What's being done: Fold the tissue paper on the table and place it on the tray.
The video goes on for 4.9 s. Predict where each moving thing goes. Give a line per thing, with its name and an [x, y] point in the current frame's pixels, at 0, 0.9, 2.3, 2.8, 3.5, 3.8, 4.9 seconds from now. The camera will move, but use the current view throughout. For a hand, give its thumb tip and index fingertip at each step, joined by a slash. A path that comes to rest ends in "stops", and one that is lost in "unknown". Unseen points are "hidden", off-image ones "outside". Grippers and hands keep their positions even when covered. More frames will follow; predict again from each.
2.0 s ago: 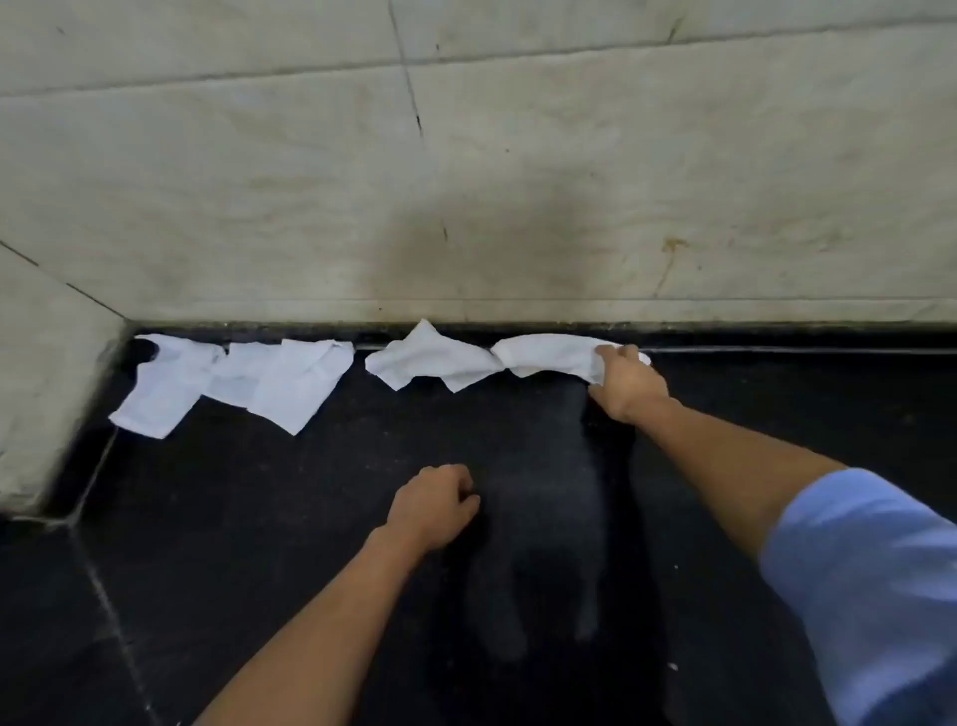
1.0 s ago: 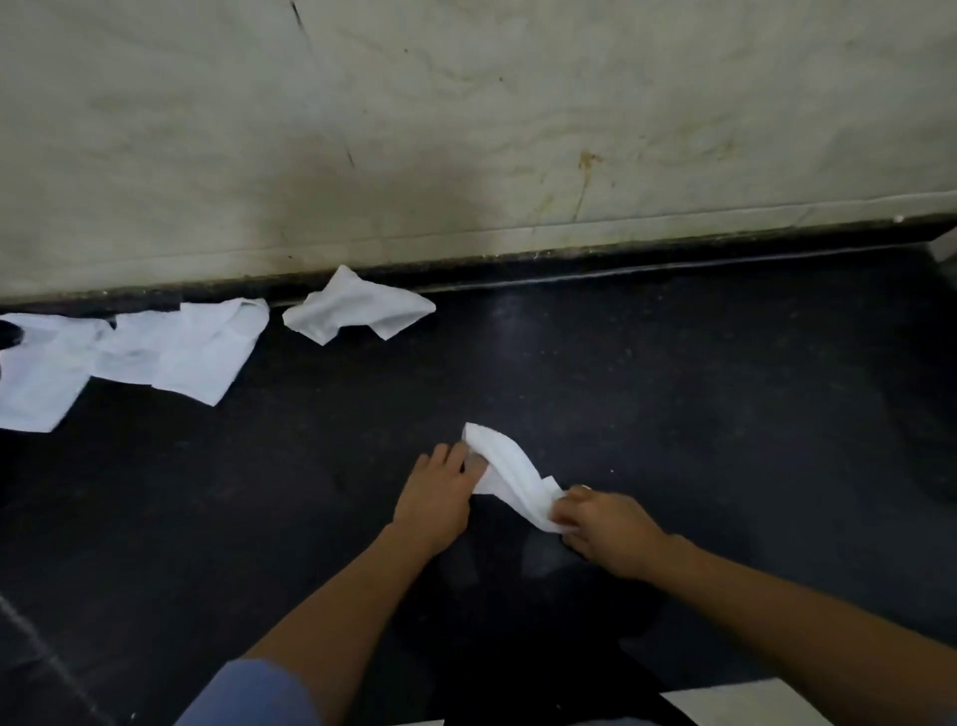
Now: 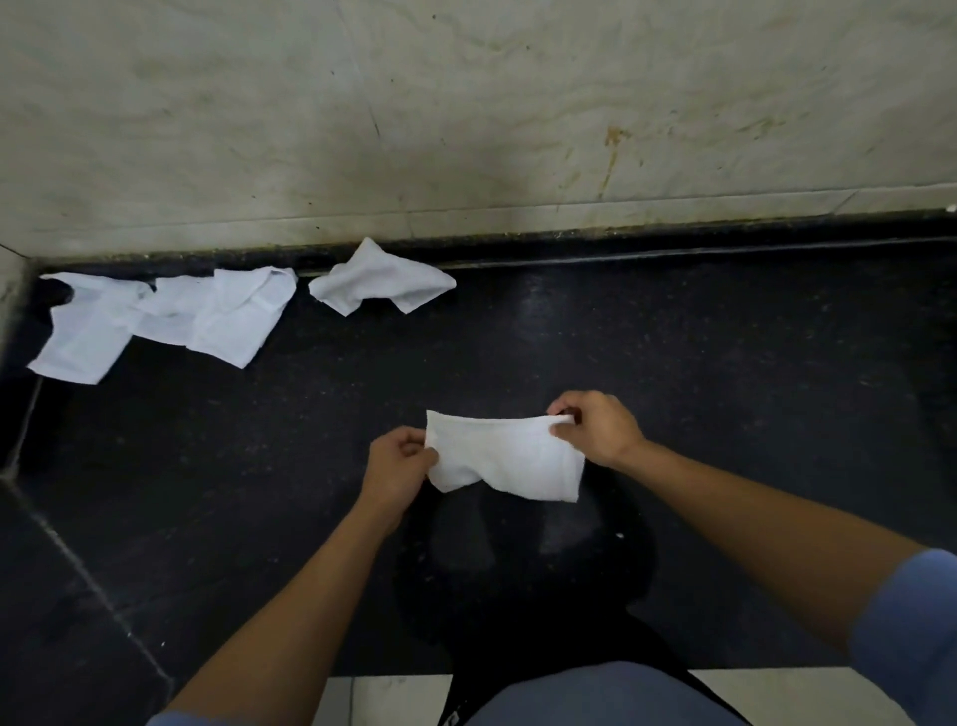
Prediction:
white tissue: [504, 454] [501, 511] [506, 511] [502, 491] [497, 494] [501, 493] [459, 505]
left hand: [430, 457]/[436, 449] [441, 503]/[447, 471] [426, 546]/[435, 540] [416, 471]/[407, 469] [427, 551]/[428, 518] [419, 546]/[415, 518] [435, 542]/[429, 489]
right hand: [555, 428]/[549, 419] [567, 449]/[565, 430] [579, 492]/[574, 484] [565, 432]/[562, 413] [564, 467]/[580, 448] [558, 458]/[562, 462] [486, 533]/[483, 482]

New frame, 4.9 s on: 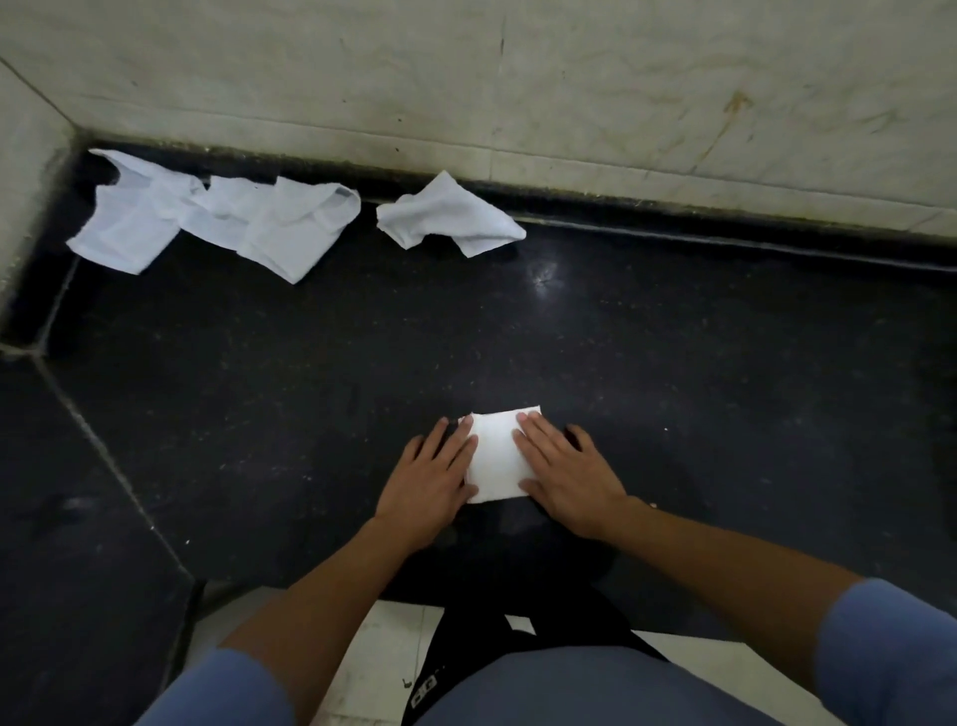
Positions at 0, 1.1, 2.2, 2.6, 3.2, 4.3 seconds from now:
white tissue: [501, 454] [837, 622] outside outside outside hidden
left hand: [474, 485]/[472, 434] [677, 532]/[660, 518] outside outside outside outside
right hand: [525, 484]/[525, 436] [848, 597]/[841, 578] outside outside outside outside

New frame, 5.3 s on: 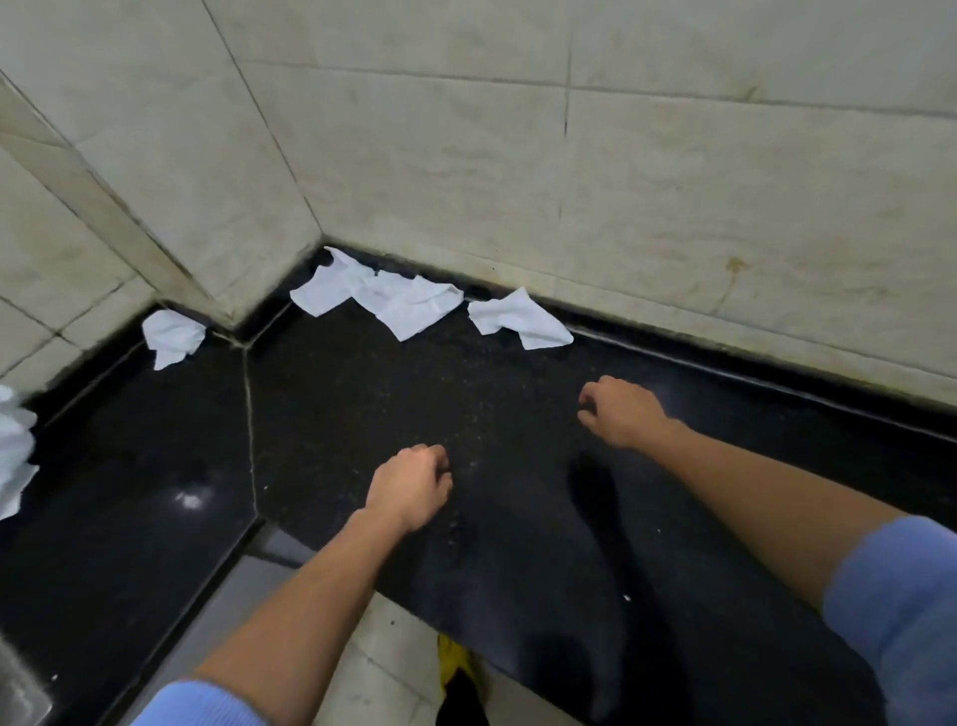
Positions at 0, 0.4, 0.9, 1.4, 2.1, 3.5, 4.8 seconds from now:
white tissue: [520, 319] [512, 314] [501, 340] [509, 472] [470, 515] [476, 532] [488, 515]
left hand: [451, 469]/[446, 464] [406, 402]/[407, 400] [409, 400]/[412, 400] [464, 448]/[474, 440] [424, 477]/[432, 479] [417, 534]/[428, 522] [418, 528]/[430, 513]
right hand: [579, 410]/[583, 403] [533, 335]/[550, 315] [515, 366]/[519, 366] [506, 527]/[522, 537] [497, 571]/[484, 563] [516, 483]/[514, 474] [525, 556]/[527, 532]

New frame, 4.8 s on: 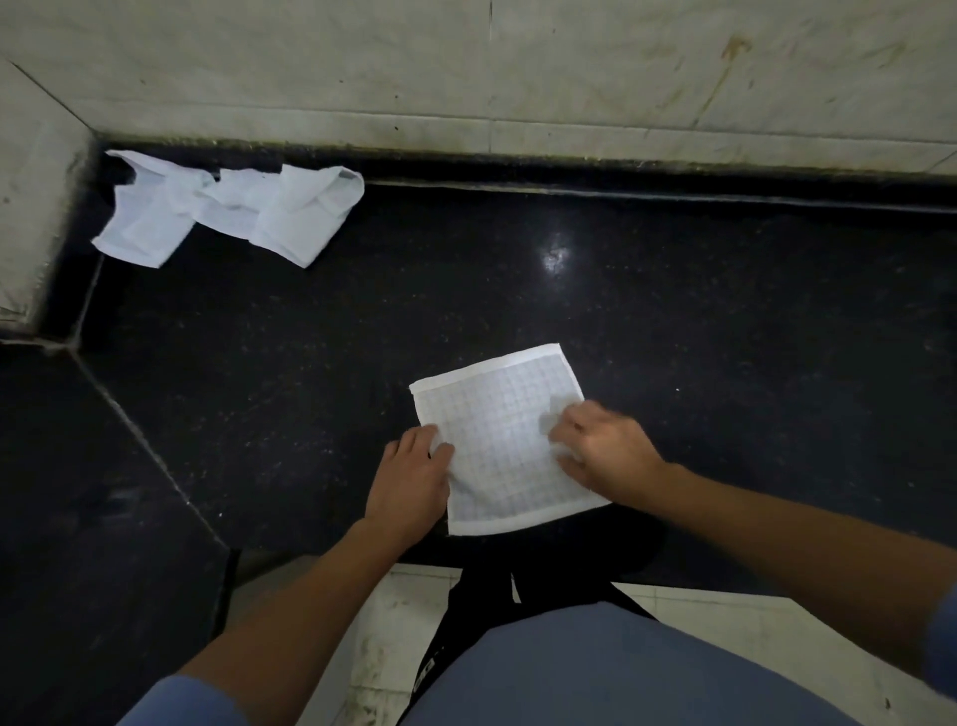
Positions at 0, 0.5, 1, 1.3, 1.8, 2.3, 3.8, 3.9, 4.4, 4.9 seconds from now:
white tissue: [505, 440] [503, 432] [504, 439] [499, 428] [495, 428] [488, 425] [448, 446] stops
left hand: [438, 487]/[443, 465] [492, 518]/[493, 502] [432, 446]/[435, 442] [415, 413]/[412, 410] [423, 506]/[420, 499] [433, 476]/[429, 440] [418, 465]/[412, 476] [420, 470]/[412, 481] [433, 467]/[429, 422] [402, 507]/[398, 470]
right hand: [566, 470]/[560, 445] [579, 492]/[579, 486] [560, 404]/[567, 403] [551, 380]/[566, 366] [573, 438]/[582, 432] [532, 400]/[535, 394] [451, 406]/[443, 392] [457, 405]/[450, 391] [520, 461]/[497, 438] [457, 412]/[443, 397]

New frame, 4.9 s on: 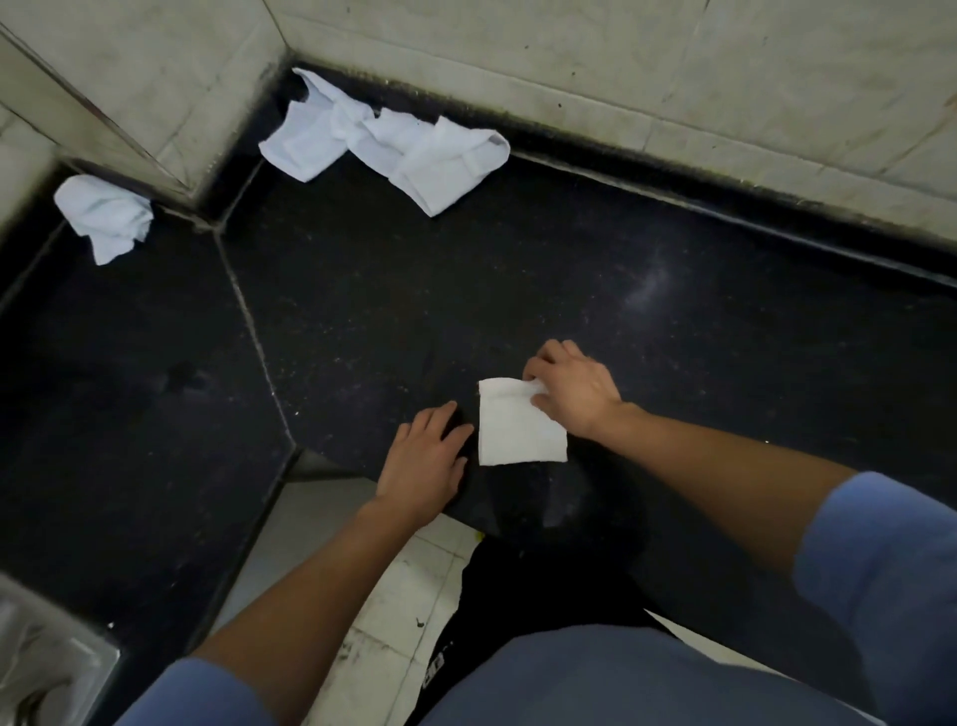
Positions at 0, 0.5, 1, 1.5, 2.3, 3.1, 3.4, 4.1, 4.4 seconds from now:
white tissue: [520, 422] [526, 420] [533, 414] outside hidden hidden outside outside hidden
left hand: [459, 461]/[464, 427] [488, 442]/[500, 407] [419, 416]/[430, 391] [673, 436]/[690, 418] outside outside outside outside outside
right hand: [536, 391]/[526, 372] [545, 382]/[556, 352] [542, 395]/[548, 385] [910, 567]/[944, 596] outside unknown

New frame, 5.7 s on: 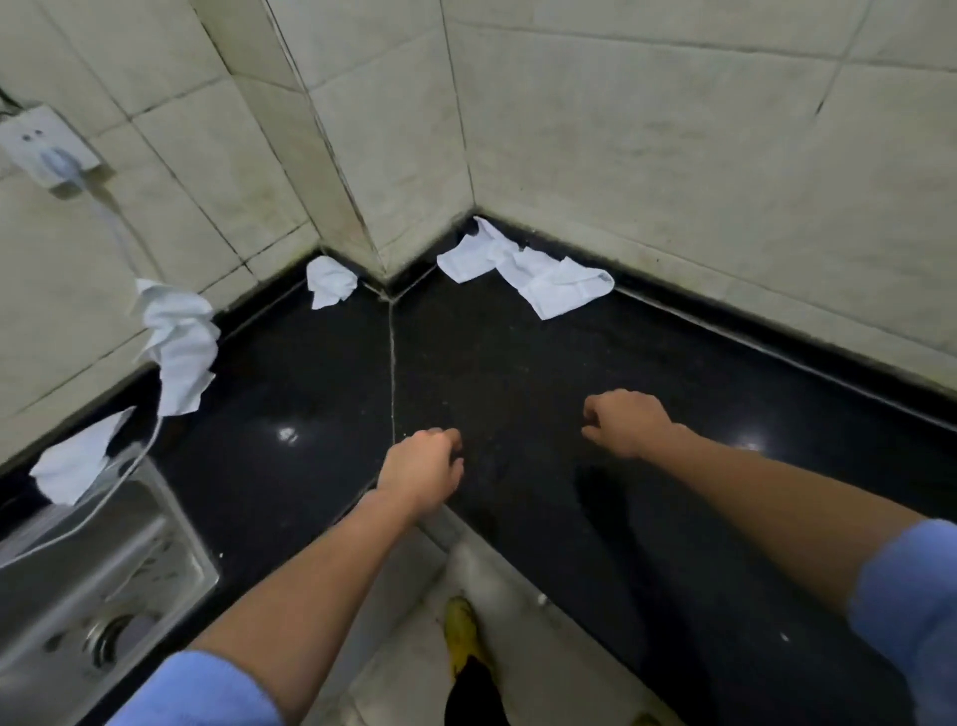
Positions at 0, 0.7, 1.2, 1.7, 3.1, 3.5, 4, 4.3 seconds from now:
white tissue: [565, 287] [562, 284] [566, 288] [517, 428] [531, 442] [537, 466] [538, 449] [540, 448]
left hand: [462, 455]/[458, 447] [424, 372]/[424, 372] [422, 373]/[425, 371] [457, 391]/[461, 391] [454, 457]/[458, 454] [507, 391]/[531, 390] [492, 468]/[498, 465] [463, 475]/[478, 471]
right hand: [582, 427]/[590, 418] [536, 312]/[548, 309] [549, 296]/[553, 299] [511, 476]/[514, 477] [582, 502]/[575, 494] [592, 450]/[599, 420] [533, 559]/[542, 527] [550, 537]/[560, 524]

